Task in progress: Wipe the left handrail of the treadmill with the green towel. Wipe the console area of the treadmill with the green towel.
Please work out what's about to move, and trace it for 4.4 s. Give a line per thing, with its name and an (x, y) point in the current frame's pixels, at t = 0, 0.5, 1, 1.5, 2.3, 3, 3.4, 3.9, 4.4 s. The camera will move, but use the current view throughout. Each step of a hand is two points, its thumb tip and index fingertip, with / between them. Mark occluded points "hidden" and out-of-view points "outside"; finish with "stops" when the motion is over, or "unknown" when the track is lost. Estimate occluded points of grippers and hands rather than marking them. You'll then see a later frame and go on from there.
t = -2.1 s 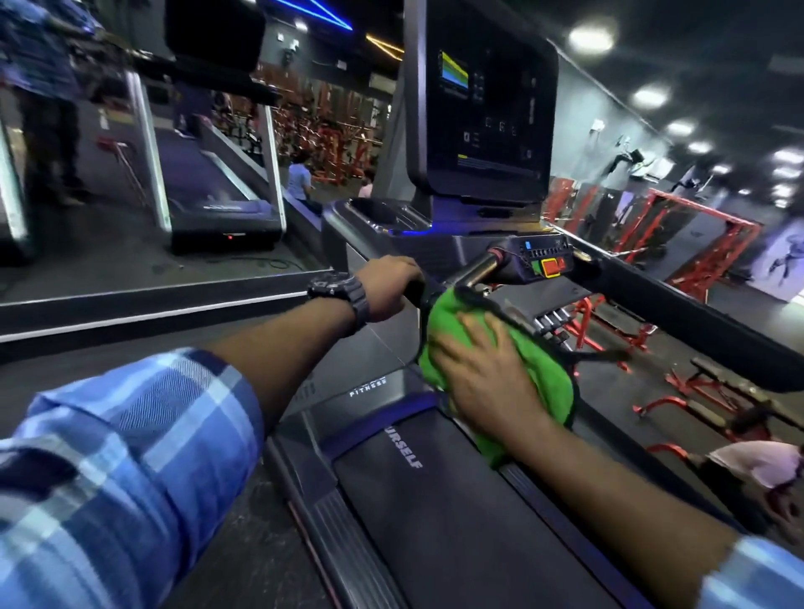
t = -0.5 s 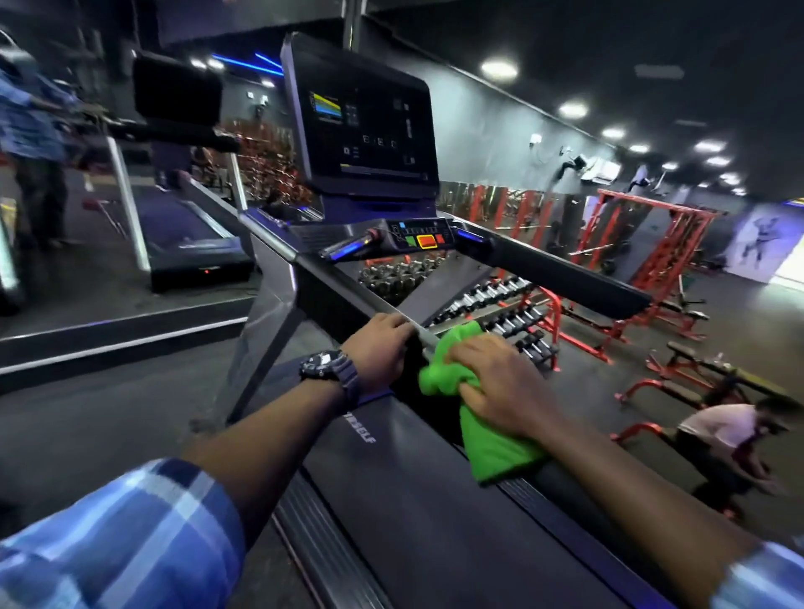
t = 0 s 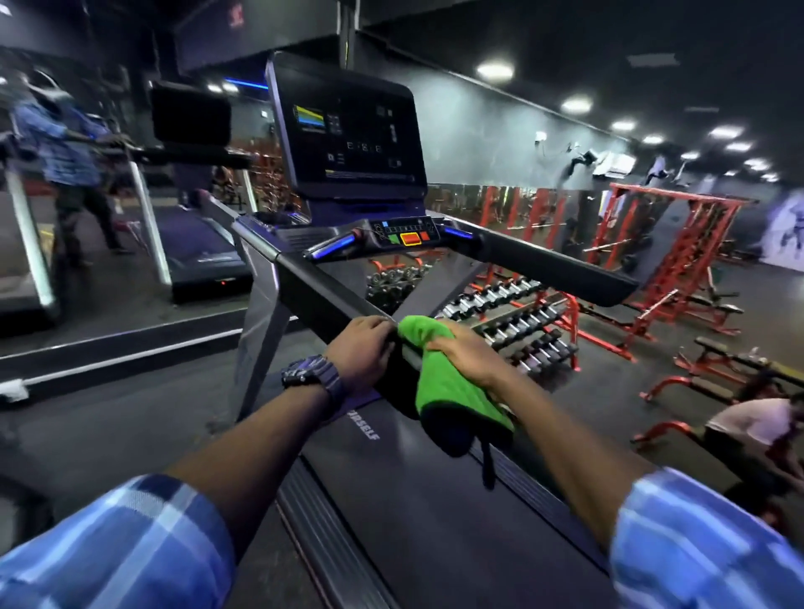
green towel: (452, 387) (442, 386) (406, 373) (423, 375) (428, 369) (328, 308) (343, 297) (320, 269) (326, 280)
left hand: (391, 344)/(387, 336) (434, 347)/(418, 352) (384, 319)/(368, 326) (412, 318)/(386, 316) (409, 288)/(369, 304) (357, 297)/(352, 303) (338, 264)/(321, 271) (326, 251)/(315, 272) (328, 244)/(314, 265)
right hand: (426, 351)/(417, 334) (437, 348)/(416, 342) (405, 334)/(388, 340) (405, 339)/(392, 329) (401, 322)/(384, 327) (325, 286)/(318, 287) (333, 278)/(323, 271) (319, 263)/(307, 258) (324, 270)/(313, 280)

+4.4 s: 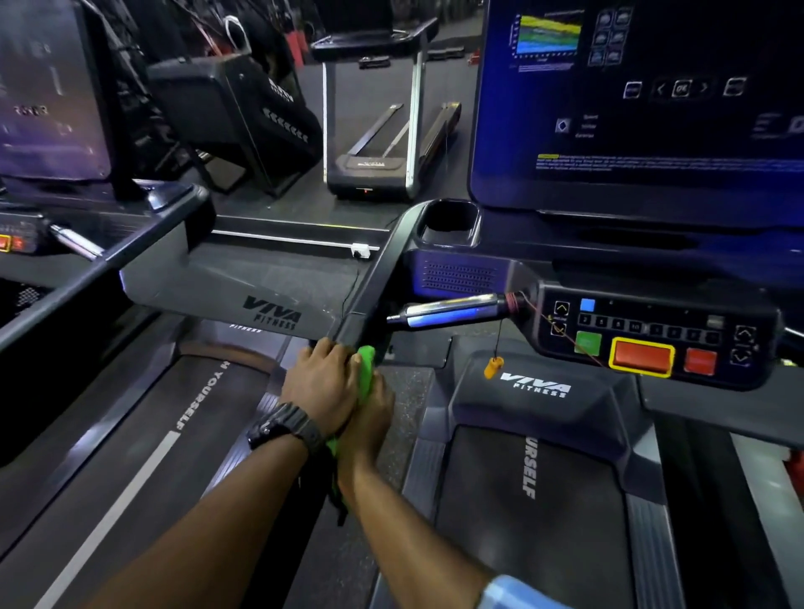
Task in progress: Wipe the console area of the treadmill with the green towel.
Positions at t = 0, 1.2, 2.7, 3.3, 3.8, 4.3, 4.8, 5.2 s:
green towel: (361, 389) (476, 329) (446, 257) (433, 225) (436, 232) (439, 236) (432, 222) (481, 243)
left hand: (359, 354)/(349, 365) (395, 295)/(390, 295) (404, 243)/(399, 250) (416, 228)/(406, 229) (419, 232)/(411, 232) (410, 235)/(405, 239) (406, 231)/(402, 241) (446, 246)/(433, 266)
right hand: (349, 383)/(360, 373) (446, 301)/(464, 289) (434, 254)/(423, 242) (419, 217)/(412, 207) (432, 219)/(442, 225) (433, 213)/(447, 223) (414, 215)/(421, 215) (484, 274)/(465, 271)

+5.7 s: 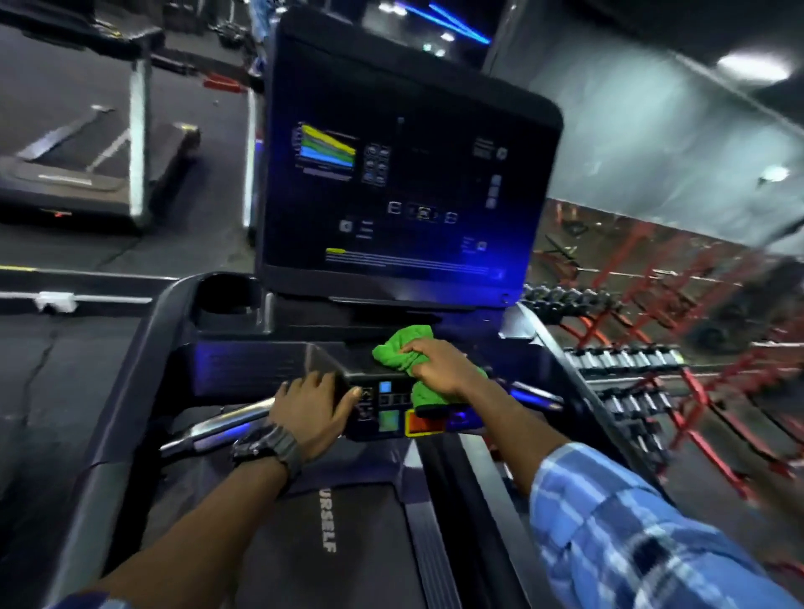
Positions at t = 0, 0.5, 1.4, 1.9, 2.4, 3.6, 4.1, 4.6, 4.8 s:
green towel: (417, 364) (510, 372) (542, 391) (547, 377) (553, 363) (538, 334) (556, 364) (576, 398) (591, 378)
left hand: (357, 390)/(335, 390) (477, 371)/(451, 363) (555, 343)/(541, 357) (566, 350)/(544, 367) (539, 326)/(526, 347) (542, 331)/(528, 344) (564, 384)/(545, 389) (570, 387)/(545, 394) (576, 388)/(555, 393)
right hand: (414, 375)/(401, 356) (503, 361)/(499, 354) (512, 391)/(515, 374) unknown

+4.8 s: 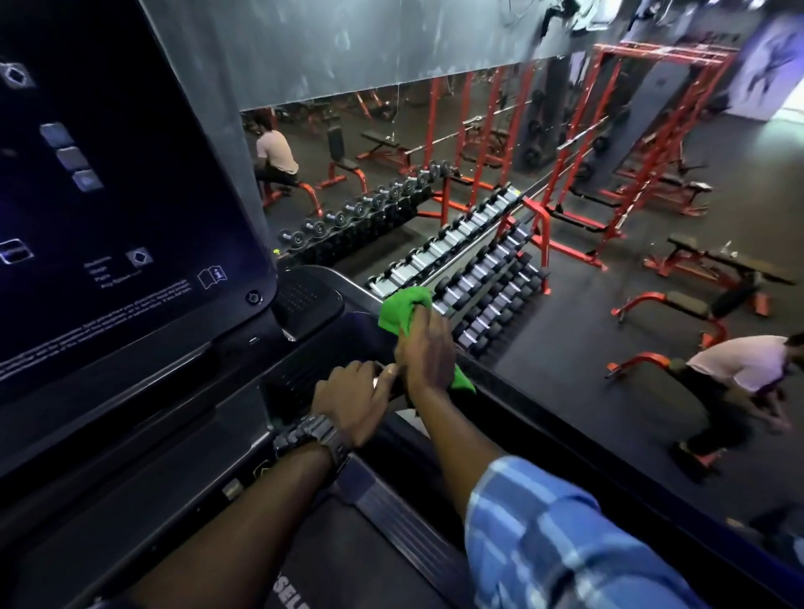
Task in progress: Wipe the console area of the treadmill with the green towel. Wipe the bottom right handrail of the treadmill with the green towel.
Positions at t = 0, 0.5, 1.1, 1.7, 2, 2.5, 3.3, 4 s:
green towel: (415, 326) (439, 352) (505, 387) (514, 390) (615, 456) (706, 523) outside (610, 522)
left hand: (394, 367)/(382, 378) (411, 338)/(409, 343) (466, 332)/(451, 348) (469, 368)/(462, 367) (476, 382)/(469, 371) (534, 418)/(506, 409) (572, 442)/(552, 425) (565, 443)/(559, 430)
right hand: (407, 334)/(415, 317) (422, 345)/(419, 327) (510, 401)/(504, 375) (499, 400)/(504, 376) (617, 455)/(622, 443) (713, 503)/(707, 499) outside (600, 521)/(630, 511)

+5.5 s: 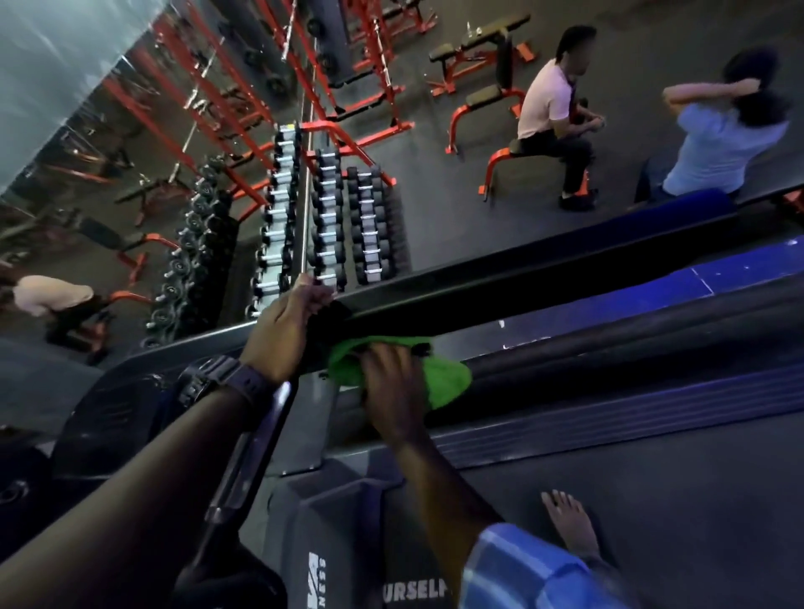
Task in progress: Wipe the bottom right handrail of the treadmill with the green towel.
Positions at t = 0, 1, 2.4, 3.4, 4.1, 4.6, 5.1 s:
green towel: (404, 370) (671, 226) (729, 232) (631, 207) (592, 230) (552, 223) (440, 265)
left hand: (305, 277)/(338, 293) (524, 281)/(499, 277) (699, 189)/(675, 201) (596, 230)/(571, 243) (612, 210)/(590, 228) (561, 209)/(550, 229) (444, 244)/(431, 279)
right hand: (368, 371)/(359, 353) (664, 207)/(653, 193) (676, 207)/(686, 208) (604, 210)/(591, 233) (586, 211)/(560, 221) (557, 206)/(524, 229) (439, 256)/(421, 271)

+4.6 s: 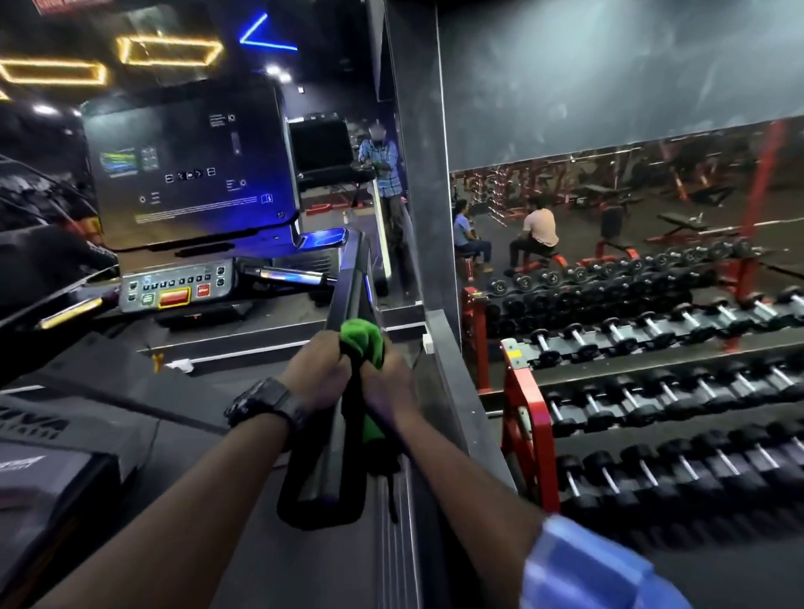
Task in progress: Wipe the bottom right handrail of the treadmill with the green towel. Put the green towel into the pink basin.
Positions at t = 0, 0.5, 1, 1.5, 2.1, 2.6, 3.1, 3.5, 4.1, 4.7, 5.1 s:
green towel: (367, 380) (371, 330) (372, 302) (367, 314) (353, 435) (350, 529) (387, 491) (370, 500) (348, 484) hidden hidden
left hand: (345, 358)/(347, 367) (351, 305)/(344, 315) (350, 291)/(342, 297) (347, 314)/(339, 320) (313, 445)/(311, 442) (280, 523)/(289, 516) (275, 544)/(303, 507) (261, 564)/(280, 528) outside unknown
right hand: (358, 363)/(356, 353) (365, 318)/(363, 316) (360, 291)/(365, 286) (359, 305)/(360, 301) (346, 406)/(342, 389) (324, 545)/(342, 491) (344, 512)/(322, 496) (351, 504)/(315, 460) (305, 466)/(303, 442) unknown

